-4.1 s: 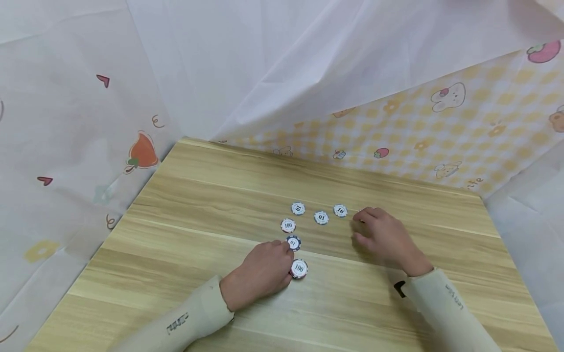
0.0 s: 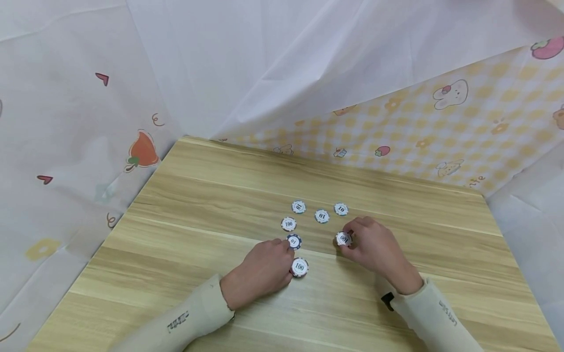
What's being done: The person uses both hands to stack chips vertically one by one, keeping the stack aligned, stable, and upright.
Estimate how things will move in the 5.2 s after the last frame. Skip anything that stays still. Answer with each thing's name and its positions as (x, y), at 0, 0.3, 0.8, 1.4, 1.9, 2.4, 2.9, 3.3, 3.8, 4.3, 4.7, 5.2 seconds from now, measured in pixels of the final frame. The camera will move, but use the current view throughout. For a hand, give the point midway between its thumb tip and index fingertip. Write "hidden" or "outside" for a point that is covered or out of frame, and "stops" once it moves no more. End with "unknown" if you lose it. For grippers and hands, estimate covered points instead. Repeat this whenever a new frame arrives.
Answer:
red-edged 100 poker chip: (344, 239) (341, 240) (339, 243) (334, 247) (327, 253) (319, 256) (310, 261) (305, 264) (301, 266) stops
right hand: (342, 243) (341, 245) (337, 247) (331, 251) (324, 256) (317, 259) (307, 264) (303, 267) (299, 268) (297, 269) (297, 268) (302, 270)

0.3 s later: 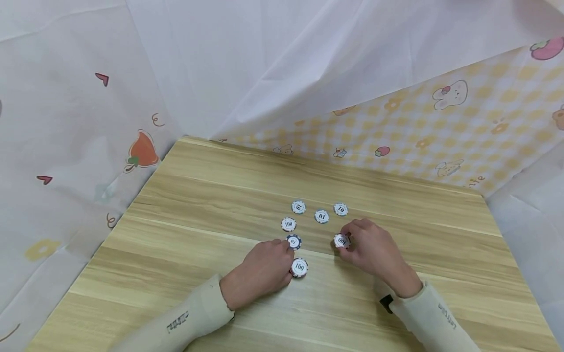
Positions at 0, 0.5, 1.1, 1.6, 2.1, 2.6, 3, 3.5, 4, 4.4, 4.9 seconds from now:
red-edged 100 poker chip: (341, 241) (339, 243) (334, 248) (326, 253) (319, 256) (310, 262) (305, 264) (301, 266) stops
right hand: (340, 245) (337, 248) (331, 252) (324, 256) (317, 259) (307, 264) (303, 267) (299, 268) (297, 269) (297, 268) (302, 271)

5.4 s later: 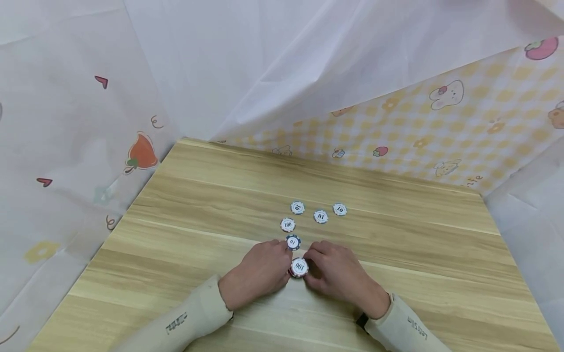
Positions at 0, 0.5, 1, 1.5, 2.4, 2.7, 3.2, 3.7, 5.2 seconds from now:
blue-edged 10 poker chip: (293, 242) (293, 242) (293, 242) (294, 242) (287, 242) (285, 242) (285, 247) (287, 252) (299, 265)
left hand: (280, 267) (276, 260) (280, 245) (286, 244) (278, 247) (276, 247) (278, 250) (281, 255) (293, 269)

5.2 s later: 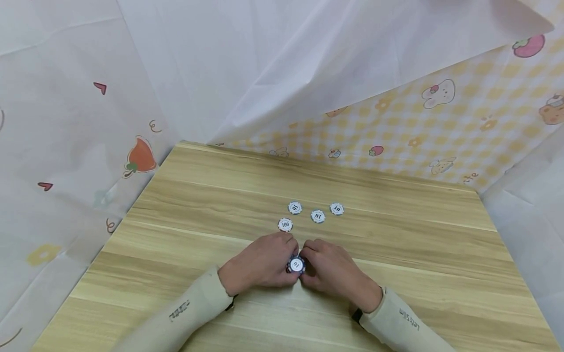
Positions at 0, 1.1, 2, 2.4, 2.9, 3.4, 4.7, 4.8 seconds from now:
white 100 poker chip: (285, 225) (285, 225) (285, 225) (286, 225) (286, 225) (286, 227) (288, 238) (289, 241)
left hand: (291, 267) (281, 232) (280, 228) (280, 227) (280, 229) (279, 231) (283, 242) (284, 244)

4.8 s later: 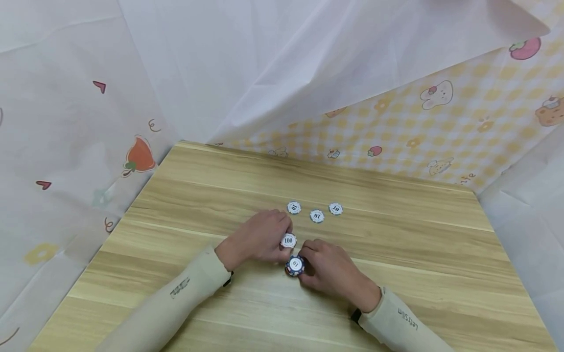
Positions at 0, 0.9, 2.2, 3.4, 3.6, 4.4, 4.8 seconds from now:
white 100 poker chip: (288, 241) (292, 255) (295, 262) stops
left hand: (283, 244) (287, 259) (291, 265) (279, 268) stops
right hand: (298, 269) (299, 269) (298, 269) (302, 265) (308, 258) (337, 217) (336, 214)

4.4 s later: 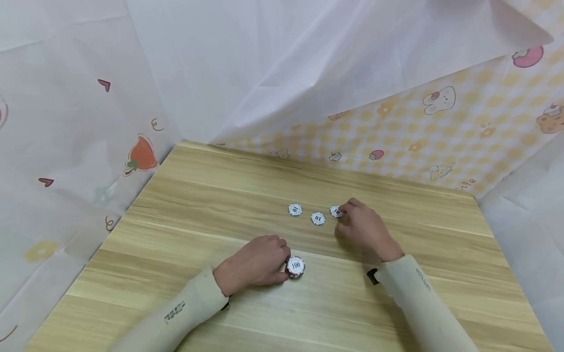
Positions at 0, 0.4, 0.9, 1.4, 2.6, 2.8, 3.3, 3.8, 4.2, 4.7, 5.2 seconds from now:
green-edged 10 poker chip: (337, 211) (337, 211) (336, 210) (337, 213) (339, 227) (339, 229) (337, 231) (335, 233) (333, 234) (333, 236) (331, 238)
right hand: (338, 219) (337, 216) (335, 214) (336, 216) (338, 230) (337, 233) (336, 235) (334, 237) (332, 238) (331, 240) (329, 242)

